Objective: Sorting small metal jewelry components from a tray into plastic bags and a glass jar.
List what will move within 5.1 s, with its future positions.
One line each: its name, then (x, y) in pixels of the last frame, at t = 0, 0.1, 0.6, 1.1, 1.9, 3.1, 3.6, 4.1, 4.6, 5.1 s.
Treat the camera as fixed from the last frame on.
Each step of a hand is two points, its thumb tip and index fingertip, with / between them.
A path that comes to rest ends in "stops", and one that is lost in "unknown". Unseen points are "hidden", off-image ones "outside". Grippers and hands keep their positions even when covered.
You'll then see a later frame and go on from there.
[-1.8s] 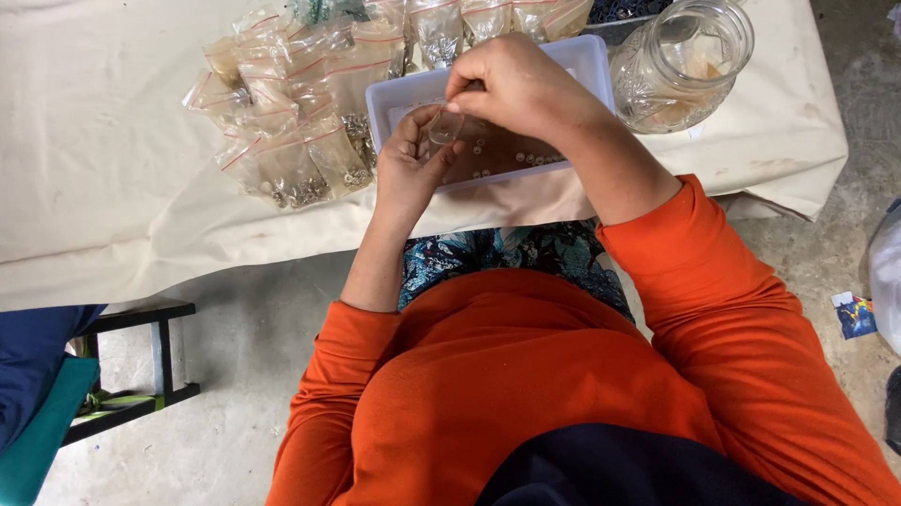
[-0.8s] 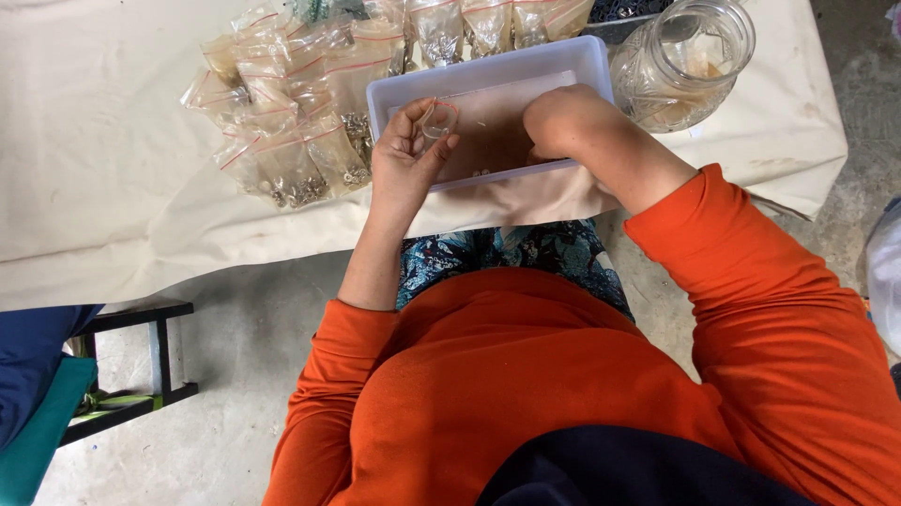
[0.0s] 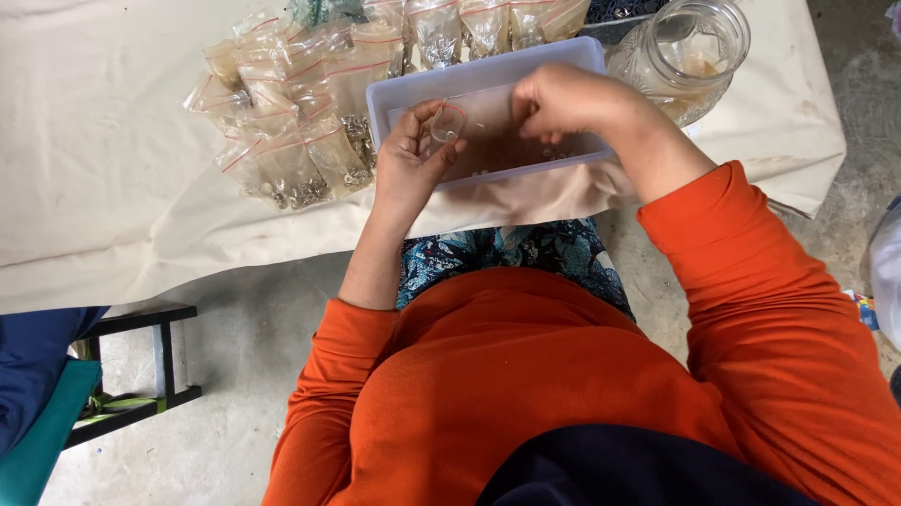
small zip bag of metal rings: (445, 126) (447, 127) (443, 131) (440, 132) (440, 131) (442, 129) (381, 114) (409, 120) (424, 120) (435, 125)
left hand: (462, 143)/(443, 105) (463, 146)/(446, 107) (462, 147)/(446, 105) (459, 144)/(436, 107) (458, 147)/(436, 106) (460, 142)/(437, 107) (400, 122)/(369, 91) (431, 134)/(401, 98) (442, 137)/(418, 101) (455, 139)/(429, 104)
right hand: (525, 137)/(518, 133) (502, 113)/(504, 105) (453, 119)/(448, 116) (517, 154)/(545, 147) (501, 160)/(513, 156) (467, 91)/(460, 93) (429, 189)/(420, 193) (511, 170)/(512, 170) (535, 154)/(544, 147) (543, 156)/(534, 152)

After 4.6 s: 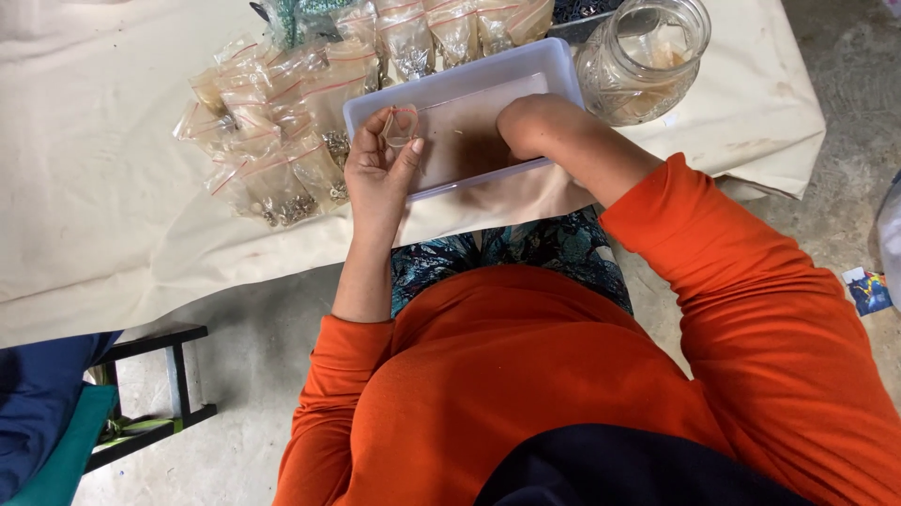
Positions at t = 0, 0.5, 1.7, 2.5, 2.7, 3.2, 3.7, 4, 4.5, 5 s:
small zip bag of metal rings: (398, 129) (410, 133) (424, 140) (429, 142) (425, 143) (428, 145) (425, 146) (410, 131) (376, 40) (394, 60)
left hand: (418, 144)/(391, 112) (430, 146)/(402, 113) (443, 152)/(422, 118) (448, 155)/(429, 122) (445, 157)/(426, 124) (447, 160)/(428, 127) (446, 161)/(425, 110) (422, 161)/(423, 147) (443, 235)/(444, 207) (485, 256)/(485, 208)
right hand: (513, 154)/(523, 146) (522, 155)/(515, 152) (522, 145)/(511, 145) (460, 127)/(453, 128) (494, 125)/(485, 133) (520, 124)/(514, 135) (452, 139)/(455, 144) (416, 157)/(387, 82) (388, 34)/(389, 33) (398, 61)/(399, 66)

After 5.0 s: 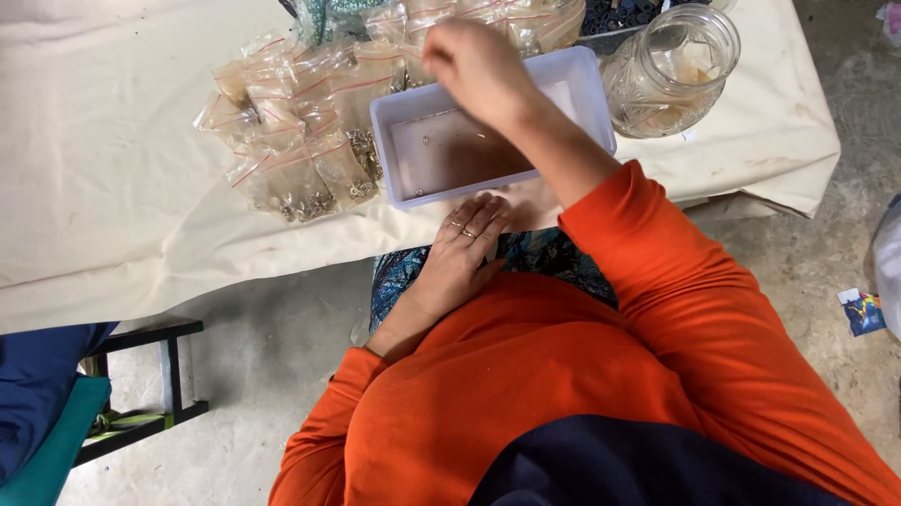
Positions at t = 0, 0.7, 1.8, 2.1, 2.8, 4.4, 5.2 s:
left hand: (503, 259)/(508, 211) (491, 267)/(506, 213) (499, 264)/(510, 212) (496, 266)/(508, 212) (497, 265)/(509, 211) (464, 263)/(475, 217) (461, 269)/(471, 227)
right hand: (429, 60)/(430, 66) (417, 86)/(423, 93) (500, 172)/(511, 177) (545, 162)/(552, 159) (580, 138)/(576, 135) unknown

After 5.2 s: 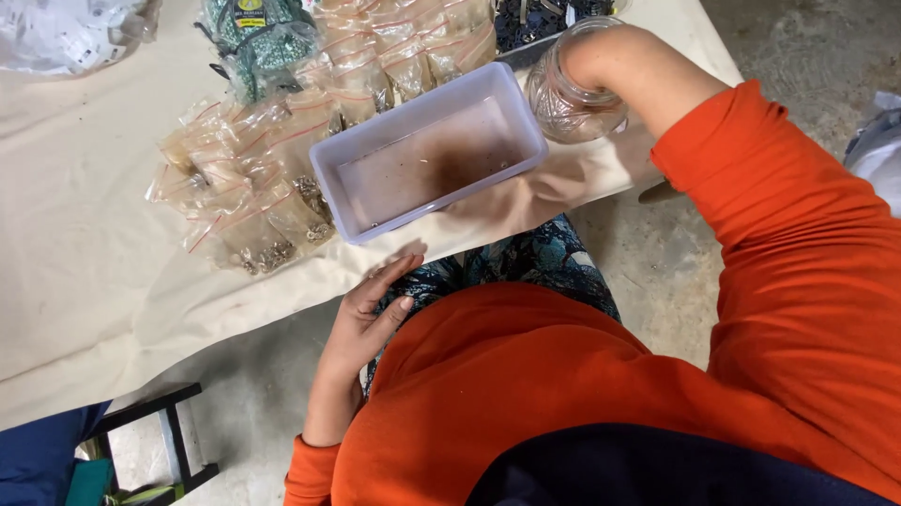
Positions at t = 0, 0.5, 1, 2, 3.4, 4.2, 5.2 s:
empty clear zip bag: hidden (524, 63) (435, 170) (396, 160) (551, 4) outside (371, 214)
clear tub of dark metal parts: (546, 18) (546, 18) (546, 18) (546, 18) outside outside (412, 151)
left hand: (411, 294)/(413, 251) (439, 257)/(439, 209) (416, 204)/(423, 191) (368, 148)/(374, 153) outside outside (344, 198)/(345, 203)
right hand: (575, 83)/(569, 87) (546, 71)/(534, 68) (467, 161)/(461, 166) unknown

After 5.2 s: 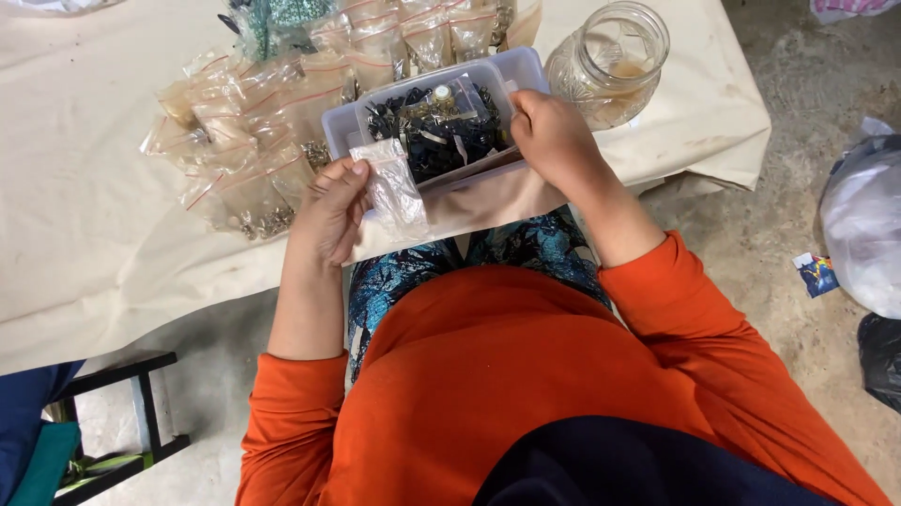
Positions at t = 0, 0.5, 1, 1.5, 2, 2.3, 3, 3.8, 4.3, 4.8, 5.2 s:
empty clear zip bag: (390, 187) (399, 212) (458, 227) (442, 217) (444, 230) (446, 239) (449, 254) (439, 252) stops
left hand: (364, 168)/(365, 173) (385, 208)/(386, 198) (448, 217)/(463, 206) (451, 214)/(441, 214) (463, 246)/(461, 216) (461, 290)/(478, 242) (460, 275)/(467, 234) (446, 270)/(452, 239) stops
right hand: (523, 114)/(517, 133) (486, 167)/(485, 129) (471, 199)/(465, 198) (457, 213)/(446, 198) (447, 258)/(437, 248) (456, 294)/(434, 280) (419, 122)/(409, 106) (408, 141)/(420, 133) (440, 98)/(433, 96) (467, 66)/(454, 58) (419, 153)/(419, 138)

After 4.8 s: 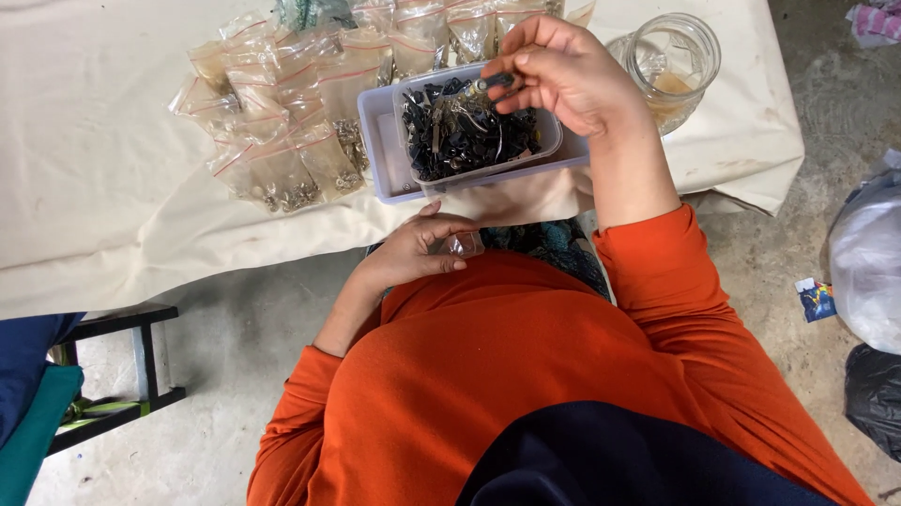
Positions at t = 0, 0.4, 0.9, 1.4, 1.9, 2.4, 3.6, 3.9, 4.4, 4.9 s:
small dark metal clip: hidden hidden hidden hidden hidden (488, 74) (494, 68) (476, 101) hidden hidden
right hand: (515, 63)/(503, 54) (453, 144)/(455, 130) (451, 119)/(458, 112) (474, 88)/(479, 105) (458, 134)/(454, 135) (490, 55)/(482, 59) (497, 43)/(481, 40) (461, 86)/(455, 86) (450, 144)/(458, 157) (460, 92)/(460, 97)

